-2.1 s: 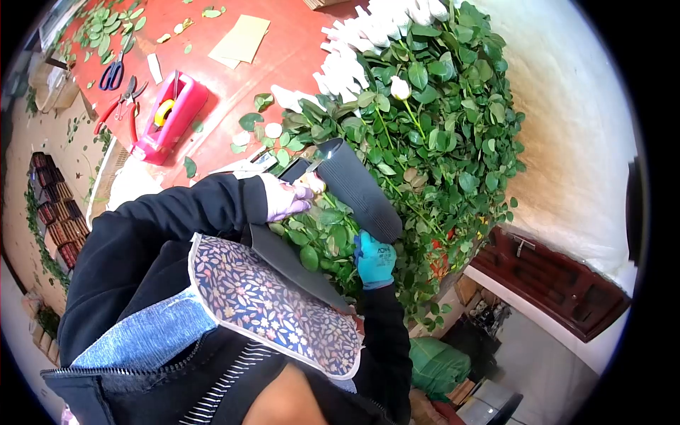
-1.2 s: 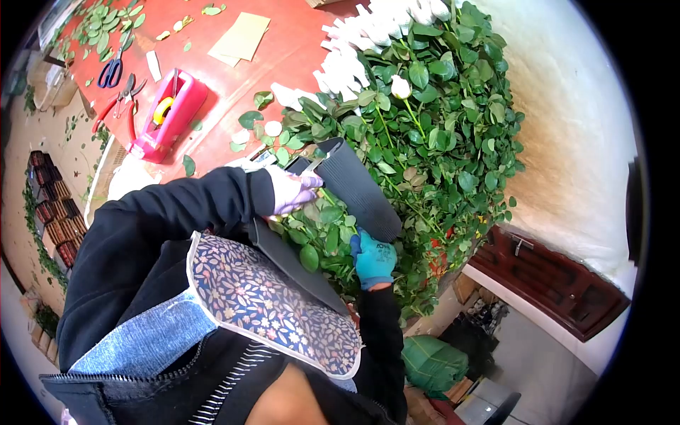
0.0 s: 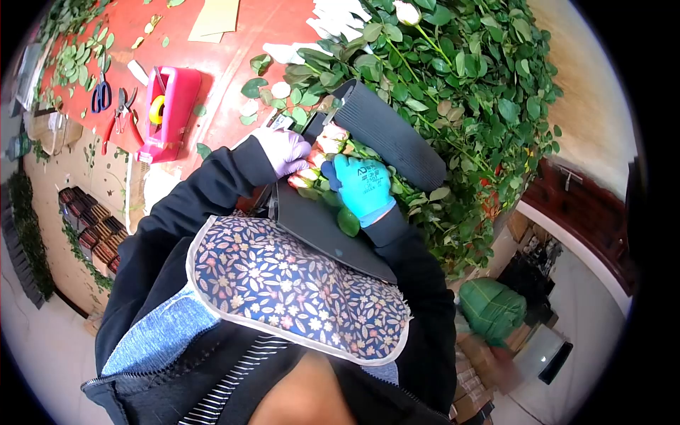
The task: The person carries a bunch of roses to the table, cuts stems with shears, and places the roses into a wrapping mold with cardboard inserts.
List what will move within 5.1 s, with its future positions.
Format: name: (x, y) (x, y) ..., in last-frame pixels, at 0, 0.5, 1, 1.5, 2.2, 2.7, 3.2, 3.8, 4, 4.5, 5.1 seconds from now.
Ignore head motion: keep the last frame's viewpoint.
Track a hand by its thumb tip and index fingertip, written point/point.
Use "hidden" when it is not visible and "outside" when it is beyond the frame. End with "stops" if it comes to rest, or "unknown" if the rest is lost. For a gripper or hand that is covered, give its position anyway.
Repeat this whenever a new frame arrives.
black corrugated wrapping sheet: (367, 168) (367, 168) (367, 168) (388, 145) (352, 206) (334, 175) (335, 190) (348, 182) (346, 181) (347, 192) (347, 192)
brown cardboard insert: (218, 15) (218, 15) (218, 15) (218, 15) (218, 15) (223, 1) outside (317, 163) (321, 152) (324, 151) (327, 158)
bunch of pale pink roses: (334, 166) (335, 166) (341, 167) (346, 174) hidden hidden hidden hidden hidden hidden hidden
left hand: (304, 166)/(301, 156) (325, 164)/(315, 149) (317, 181)/(325, 163) (315, 177)/(337, 151) (306, 157)/(330, 149) (238, 20)/outside (223, 13)/(229, 6) (313, 163)/(311, 156) (304, 175)/(291, 159) (300, 165)/(294, 151) (310, 147)/(333, 125)
right hand: (328, 167)/(342, 169) (330, 191)/(334, 193) (333, 189)/(337, 188) (458, 159)/(453, 143) (358, 175)/(358, 147) (323, 185)/(334, 154) (324, 183)/(335, 151) (319, 185)/(326, 147) (313, 182)/(318, 140) (317, 182)/(321, 142) (324, 183)/(328, 149)

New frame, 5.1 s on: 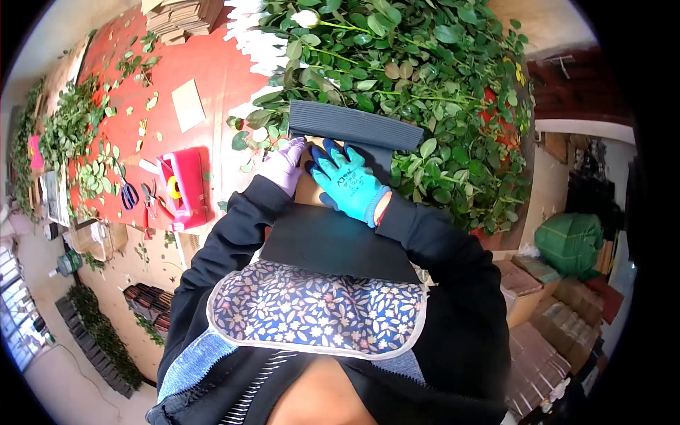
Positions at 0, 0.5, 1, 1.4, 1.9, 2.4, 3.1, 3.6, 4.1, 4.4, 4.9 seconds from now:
black corrugated wrapping sheet: (342, 197) (344, 184) (352, 177) stops
rose with bare cream bud: (342, 27) (342, 27) (342, 27) (342, 27) (336, 36) (341, 60) hidden hidden hidden hidden hidden
left hand: (299, 170)/(307, 142) (317, 183)/(317, 135) (315, 187)/(315, 138) (313, 195)/(314, 146) (315, 193)/(314, 156) (317, 199)/(316, 161) stops
right hand: (324, 195)/(314, 165) (332, 190)/(327, 158) (350, 222)/(349, 204) (413, 63)/(407, 39) (423, 55)/(418, 40) (373, 93)/(381, 75) (360, 62)/(360, 52) (367, 66)/(362, 52) (365, 85)/(365, 70) (374, 110)/(368, 88) (367, 52)/(374, 50)

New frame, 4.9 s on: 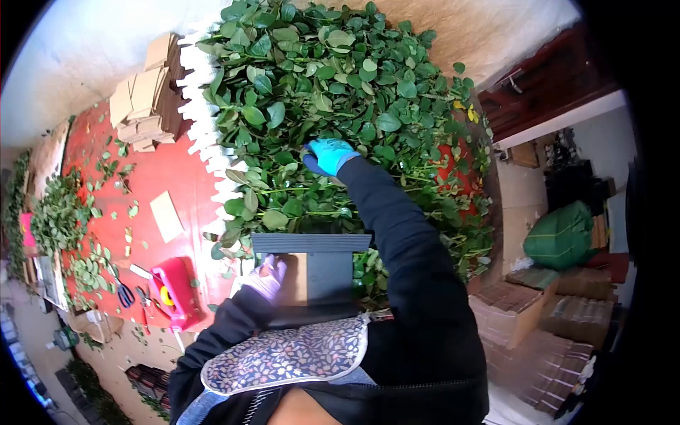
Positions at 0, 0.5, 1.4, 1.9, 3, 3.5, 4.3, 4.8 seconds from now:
large leafy bunch of net-capped roses: (303, 143) (301, 148) (301, 146) (311, 149) (323, 153) (304, 136) outside (283, 153)
left hand: (284, 294)/(279, 264) (284, 291)/(282, 261) (285, 295)/(280, 263) (283, 296)/(279, 263) (283, 293)/(279, 263) (240, 273)/(254, 261) (281, 198)/(293, 171) (270, 222)/(281, 201)
right hand: (307, 156)/(314, 150) (305, 170)/(321, 161) (308, 172)/(315, 142) (314, 165)/(318, 148) (306, 176)/(328, 164) (344, 147)/(347, 131) (472, 14)/outside (327, 168)/(331, 133)

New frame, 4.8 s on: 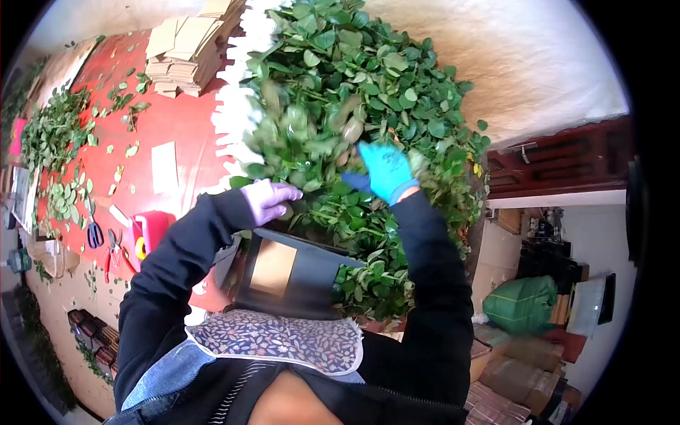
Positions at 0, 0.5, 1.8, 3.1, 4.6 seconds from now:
large leafy bunch of net-capped roses: (324, 149) (317, 172) hidden hidden hidden
small bunch of net-capped roses: hidden hidden (288, 140) (322, 126) (529, 261)
left hand: (282, 208)/(298, 192) (233, 187)/(238, 165) (254, 133)/(250, 117) (257, 164)/(261, 147) (254, 173)/(265, 166)
right hand: (351, 175)/(364, 146) (361, 185)/(362, 178) (310, 155)/(305, 133) (338, 154)/(340, 138) (571, 287)/(574, 280)

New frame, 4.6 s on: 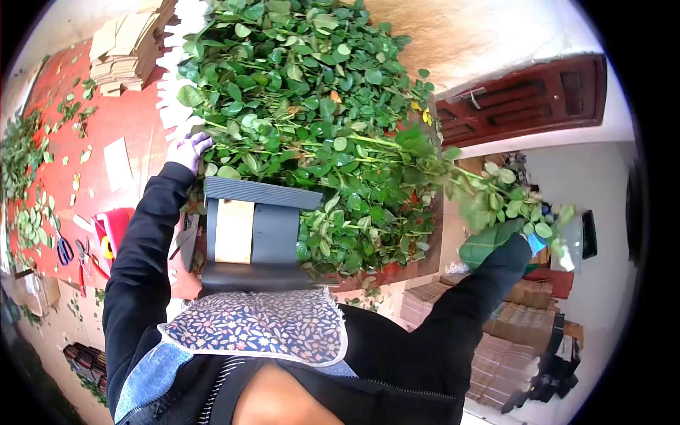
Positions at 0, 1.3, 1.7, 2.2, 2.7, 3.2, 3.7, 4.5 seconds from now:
small bunch of net-capped roses: (499, 197) (283, 149) (349, 78) (371, 102) (334, 103) (427, 77) (541, 177) (373, 106)
left hand: (201, 149)/(211, 140) (189, 108)/(183, 79) (196, 184)/(190, 156) (195, 187)/(185, 165) (209, 159)/(206, 127) (202, 141)/(200, 124) (187, 151)/(182, 136) (168, 137)/(180, 138)
right hand: (549, 217)/(551, 211) (300, 154)/(292, 137) (348, 103)/(351, 80) (358, 109)/(355, 90) (353, 101)/(334, 110) (420, 97)/(419, 89) (564, 176)/(562, 163) (392, 119)/(394, 89)

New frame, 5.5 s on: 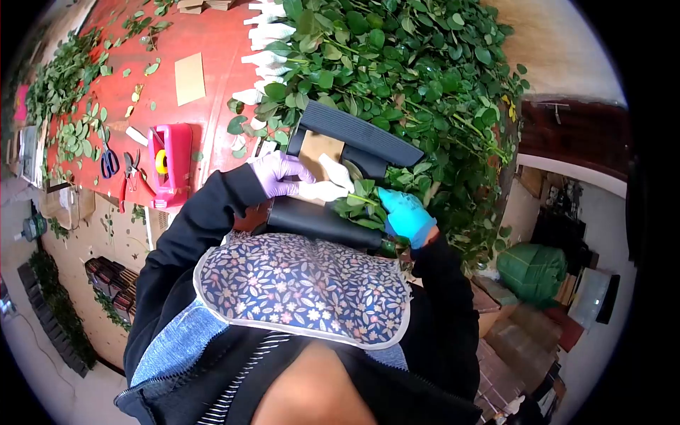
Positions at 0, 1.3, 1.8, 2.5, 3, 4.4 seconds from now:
small bunch of net-capped roses: (359, 199) (341, 195) (342, 188) (342, 179) stops
single rose with white net cap: hidden (310, 199) (310, 199) (308, 194) (389, 188) (422, 7)
left hand: (300, 193)/(313, 181) (287, 195)/(295, 179) (316, 170)/(313, 157) (312, 179)/(315, 155) (312, 178)/(319, 150) (310, 182)/(310, 167)
right hand: (384, 213)/(376, 191) (354, 207)/(351, 207) (362, 196)/(369, 184) (329, 207)/(331, 199) (396, 202)/(396, 190) (456, 34)/(451, 27)

